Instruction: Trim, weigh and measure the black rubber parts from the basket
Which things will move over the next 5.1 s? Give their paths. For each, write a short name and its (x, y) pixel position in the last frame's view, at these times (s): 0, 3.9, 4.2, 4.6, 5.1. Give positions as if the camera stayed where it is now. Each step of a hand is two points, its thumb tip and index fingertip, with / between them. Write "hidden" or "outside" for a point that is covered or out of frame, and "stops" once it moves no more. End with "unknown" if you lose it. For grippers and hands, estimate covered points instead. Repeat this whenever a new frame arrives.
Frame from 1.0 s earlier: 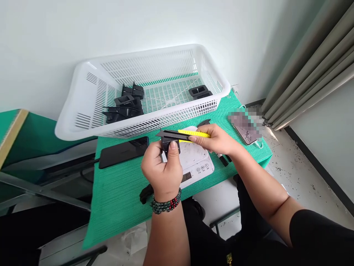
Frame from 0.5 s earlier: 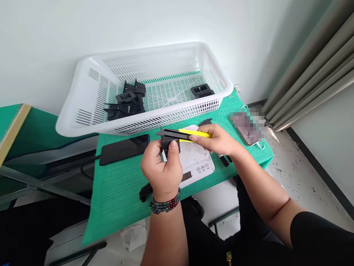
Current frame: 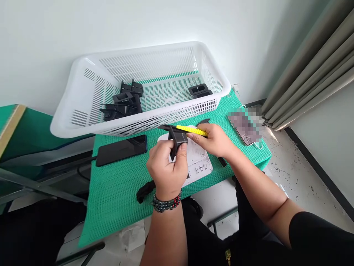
black square rubber housing: (178, 140) (176, 161) (164, 154) (177, 162) (165, 157)
yellow utility knife: (188, 130) (189, 133) (189, 143) (190, 135) (185, 146)
left hand: (182, 143)/(180, 150) (173, 145)/(164, 148) (162, 140)/(157, 148) (173, 147)/(164, 148) (166, 144)/(159, 149)
right hand: (182, 134)/(201, 141) (187, 137)/(205, 140) (188, 151)/(206, 148) (187, 139)/(209, 140) (187, 153)/(205, 149)

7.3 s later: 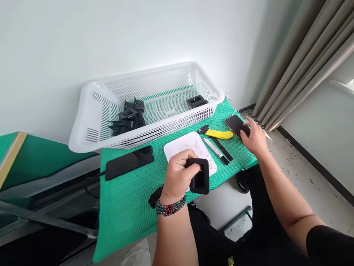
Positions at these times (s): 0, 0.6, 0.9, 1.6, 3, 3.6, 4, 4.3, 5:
black square rubber housing: (199, 176) (210, 171) (213, 175) (216, 175) (215, 190) stops
left hand: (198, 165)/(195, 168) (209, 163)/(206, 165) (211, 166)/(208, 168) (213, 166)/(209, 168) (209, 184)/(207, 189) (211, 183)/(209, 188) (211, 184)/(210, 188) (210, 185)/(209, 189) (207, 184)/(207, 187)
right hand: (241, 131)/(243, 119) (250, 138)/(246, 129) (255, 139)/(248, 135) (242, 136)/(244, 124) (236, 133)/(242, 120) (236, 134)/(237, 119) (237, 133)/(236, 121) (237, 133)/(237, 120) (245, 131)/(245, 122)

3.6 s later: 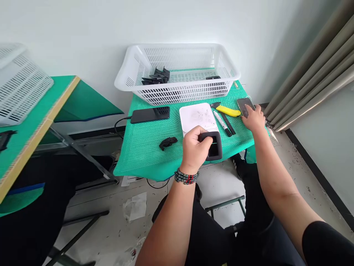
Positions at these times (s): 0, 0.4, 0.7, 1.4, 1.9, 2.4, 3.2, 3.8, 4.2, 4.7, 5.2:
black square rubber housing: (212, 146) (213, 146) (213, 147) (212, 143) (200, 134) (208, 130) (208, 129) (206, 128) (213, 127) (219, 130) (218, 134)
small black rubber insert: (168, 143) (168, 143) (168, 143) (168, 143) (168, 143) (168, 143) (168, 143) (168, 143) (168, 143) (166, 138) (165, 134)
left hand: (210, 139)/(207, 142) (210, 139)/(208, 142) (209, 140)/(208, 143) (207, 137)/(206, 139) (196, 129)/(195, 128) (203, 124)/(200, 122) (203, 123)/(200, 123) (204, 125)/(201, 124) (214, 126)/(212, 124) (175, 134)/(171, 127) (172, 132)/(171, 131)
right hand: (241, 117)/(246, 105) (242, 117)/(244, 107) (242, 117)/(245, 106) (249, 112)/(252, 105) (209, 128)/(203, 127) (239, 112)/(236, 105) (231, 113)/(228, 105) (208, 130)/(206, 124) (211, 128)/(211, 128) (217, 125)/(218, 129) (214, 127)/(210, 131)

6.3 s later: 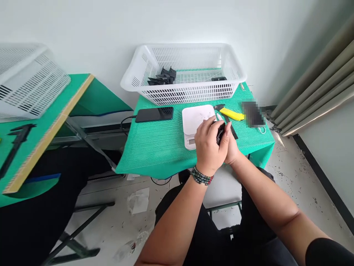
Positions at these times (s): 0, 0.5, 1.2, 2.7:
black square rubber housing: (221, 134) (208, 137) (212, 142) (196, 131)
left hand: (227, 131)/(225, 123) (200, 119)/(209, 115) (213, 124)/(217, 129) (176, 114)/(197, 119)
right hand: (226, 117)/(205, 121) (210, 128)/(206, 145) (207, 132)/(213, 143) (229, 125)/(229, 122)

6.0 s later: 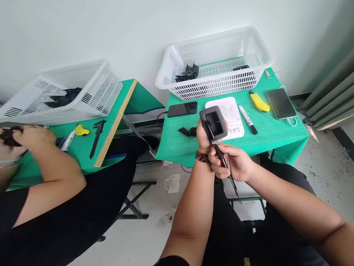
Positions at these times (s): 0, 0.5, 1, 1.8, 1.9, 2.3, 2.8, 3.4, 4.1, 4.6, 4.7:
black square rubber housing: hidden (214, 124) (214, 124) (213, 125) (211, 125) (208, 135) (211, 139) (213, 142) (211, 132) (204, 125) (205, 125)
black caliper: (220, 154) (218, 152) (218, 152) (217, 152) (216, 151) (219, 159) (220, 159) (224, 161) (224, 156) (231, 130) (232, 128)
right hand: (216, 148)/(214, 155) (215, 142)/(217, 162) (215, 147)/(218, 161) (215, 149)/(214, 158) (215, 152)/(213, 157) (217, 161)/(218, 167) (221, 160)/(224, 170) (224, 164)/(224, 170) (222, 154)/(228, 165) (233, 139)/(239, 146) (234, 137)/(240, 144)

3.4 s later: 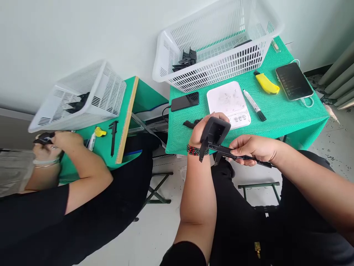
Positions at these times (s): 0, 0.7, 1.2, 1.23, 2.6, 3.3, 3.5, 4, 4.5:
black square rubber housing: (216, 133) (213, 122) (206, 115) (207, 115) (215, 117) (216, 117) (216, 117) (211, 110) (210, 108)
black caliper: (230, 152) (228, 147) (235, 118) (236, 116) (237, 120) (237, 120) (238, 118) (234, 117) (234, 119)
left hand: (215, 108)/(224, 125) (204, 95)/(220, 115) (195, 99)/(207, 105) (195, 99)/(207, 105) (209, 104)/(215, 107) (213, 100)/(220, 110) (213, 99)/(221, 111) (191, 99)/(208, 102) (190, 101)/(205, 99)
right hand: (230, 155)/(231, 161) (226, 145)/(234, 156) (238, 128)/(245, 135) (239, 126)/(246, 133) (246, 123)/(240, 126) (246, 124)/(239, 127) (246, 122)/(243, 127) (238, 125)/(244, 132) (237, 129)/(239, 132)

